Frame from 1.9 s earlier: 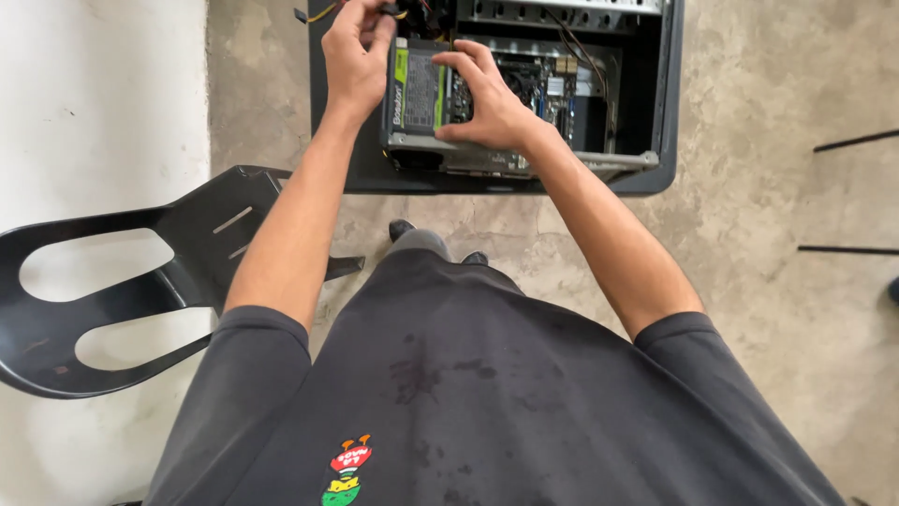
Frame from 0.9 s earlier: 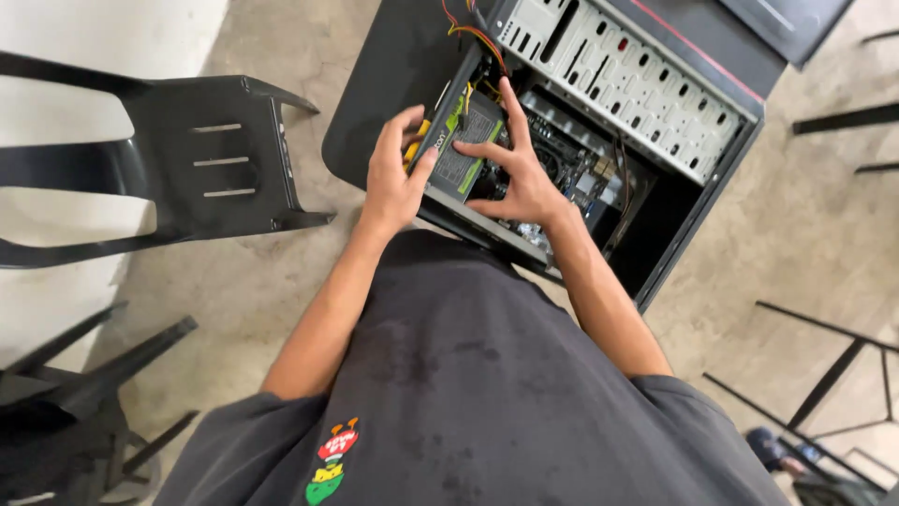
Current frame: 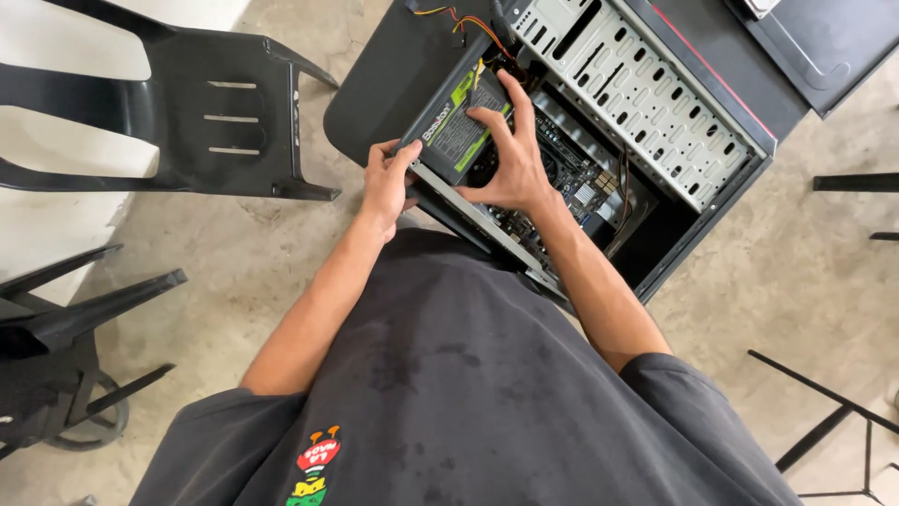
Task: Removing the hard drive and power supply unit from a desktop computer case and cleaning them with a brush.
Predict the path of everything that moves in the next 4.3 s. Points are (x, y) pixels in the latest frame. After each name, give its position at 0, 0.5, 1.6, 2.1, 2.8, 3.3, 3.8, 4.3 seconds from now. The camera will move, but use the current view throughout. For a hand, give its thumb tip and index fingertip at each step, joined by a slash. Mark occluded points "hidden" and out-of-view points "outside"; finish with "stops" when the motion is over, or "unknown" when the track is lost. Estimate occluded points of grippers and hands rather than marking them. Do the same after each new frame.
black power supply unit with green label and cables: (462, 124) (478, 116) (515, 85) (208, 78) outside outside outside outside
left hand: (416, 142)/(407, 148) (416, 141)/(407, 134) (503, 149)/(447, 37) (183, 117)/outside outside (14, 37)/outside outside outside
right hand: (448, 179)/(466, 113) (462, 178)/(489, 110) (549, 131)/(572, 60) (570, 60)/(576, 36) (374, 95)/(378, 95) (418, 50)/(420, 25) (673, 79)/(689, 55) (644, 92)/(635, 108)

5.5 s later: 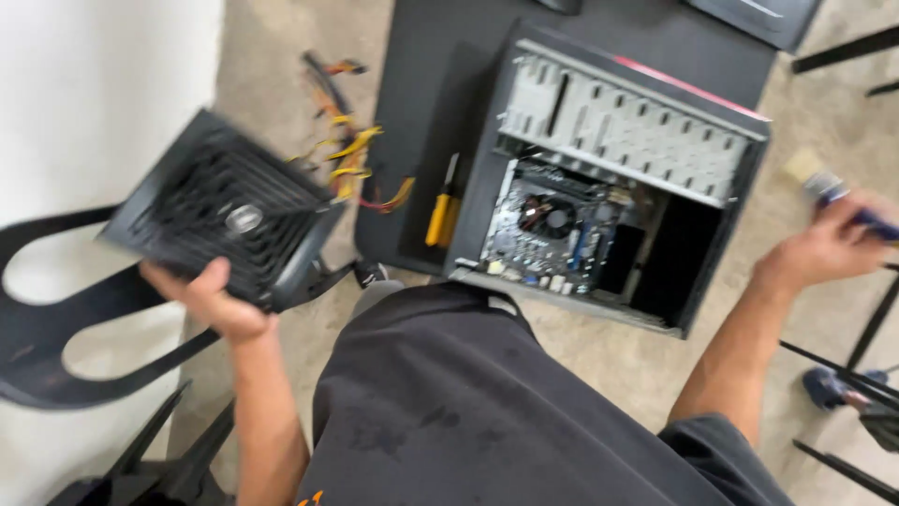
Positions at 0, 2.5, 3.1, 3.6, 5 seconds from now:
black power supply unit with green label and cables: (229, 211) (172, 401) (178, 415) (206, 356) (374, 311)
paintbrush with blue and yellow handle: (846, 201) (102, 360) (121, 331) (141, 302) hidden
left hand: (220, 272)/(169, 243) (106, 452)/(94, 326) (120, 457)/(107, 343) (150, 402)/(95, 318) (250, 289)/(295, 254)
right hand: (860, 196)/(866, 210) (71, 374)/(118, 338) unknown

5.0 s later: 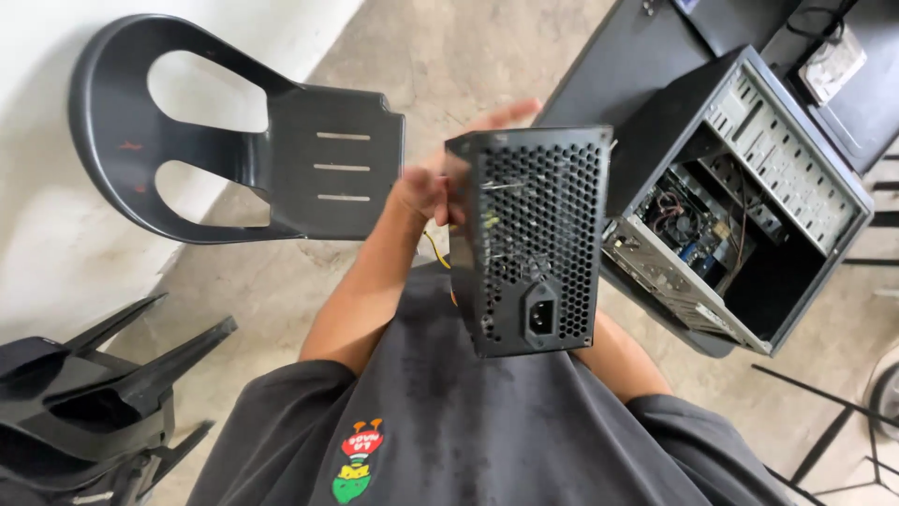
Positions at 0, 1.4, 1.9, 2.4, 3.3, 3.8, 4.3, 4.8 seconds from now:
black power supply unit with green label and cables: (528, 236) (453, 179) (426, 163) (424, 98) (387, 101) (416, 163) (485, 83) (648, 25)
paintbrush with blue and yellow handle: hidden (472, 257) (526, 158) (536, 171) (572, 249) (700, 79) (645, 154) (735, 26)
left hand: (435, 168)/(483, 157) (394, 125)/(421, 127) (368, 130)/(400, 125) (362, 100)/(406, 83) (373, 107)/(454, 81) (417, 126)/(512, 126) (455, 32)/(479, 16) (655, 12)/outside
right hand: (521, 193)/(511, 198) (484, 308)/(478, 304) (505, 244)/(488, 227) (509, 238)/(499, 190) (572, 281)/(541, 275) (697, 82)/(667, 95) (652, 129)/(627, 100) (687, 58)/outside

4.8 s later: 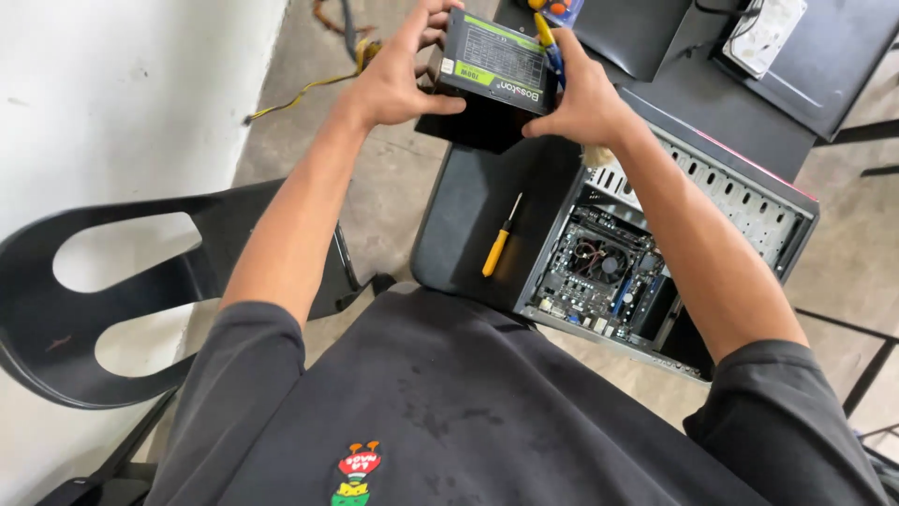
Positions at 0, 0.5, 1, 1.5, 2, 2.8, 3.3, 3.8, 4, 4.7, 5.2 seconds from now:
black power supply unit with green label and cables: (492, 79) (514, 91) (540, 83) (530, 88) (530, 88) (530, 88) hidden hidden hidden hidden hidden
paintbrush with blue and yellow handle: (565, 82) (612, 5) (723, 212) (632, 257) (616, 262) (592, 314) (586, 308) (609, 295) (661, 285) (751, 351) (652, 353)
left hand: (467, 100)/(459, 9) (494, 105)/(502, 29) (520, 101)/(519, 9) (472, 214)/(453, 169) (509, 238)/(511, 217) (538, 253)/(526, 232) (536, 252)/(522, 230) (534, 251)/(528, 232) stops
right hand: (526, 126)/(539, 40) (538, 127)/(579, 36) (728, 214)/(690, 221) (584, 270)/(581, 262) (555, 250)/(552, 242) (532, 280)/(528, 276) (540, 277)/(541, 270) (535, 254)/(536, 251) (558, 237)/(548, 242) (595, 244)/(589, 240) (546, 265)/(539, 270)

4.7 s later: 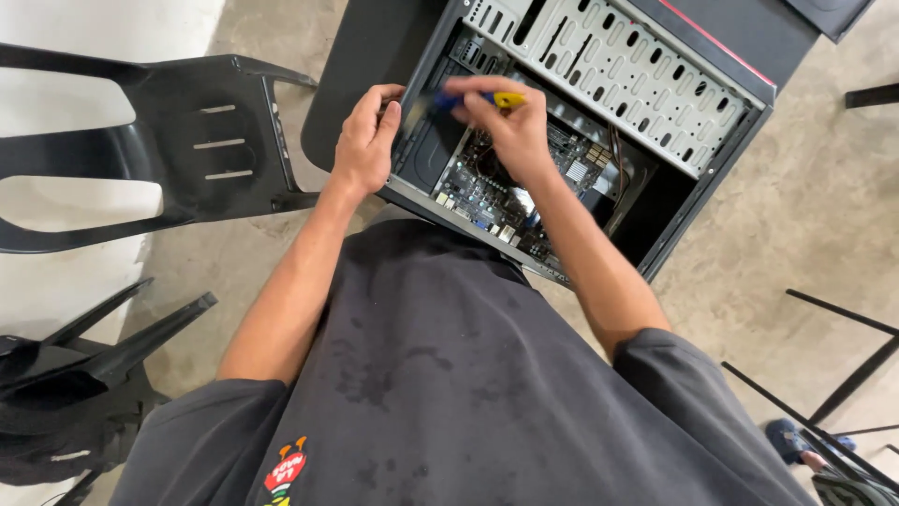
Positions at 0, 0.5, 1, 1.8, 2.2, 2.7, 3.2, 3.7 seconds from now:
paintbrush with blue and yellow handle: (457, 101) (422, 169) (436, 152) (379, 136) (176, 35) outside (408, 78) (408, 78)
left hand: (395, 104)/(404, 96) (399, 104)/(405, 96) (399, 102)/(406, 94) (390, 111)/(397, 93) (393, 153)/(409, 120) (400, 93)/(387, 32) (384, 101)/(389, 81) (378, 94)/(380, 80)
right hand: (468, 99)/(458, 92) (435, 142)/(427, 148) (454, 139)/(444, 146) (430, 156)/(434, 151) (375, 139)/(375, 130) (430, 211)/(425, 206) (497, 243)/(491, 237) (544, 254)/(539, 247)

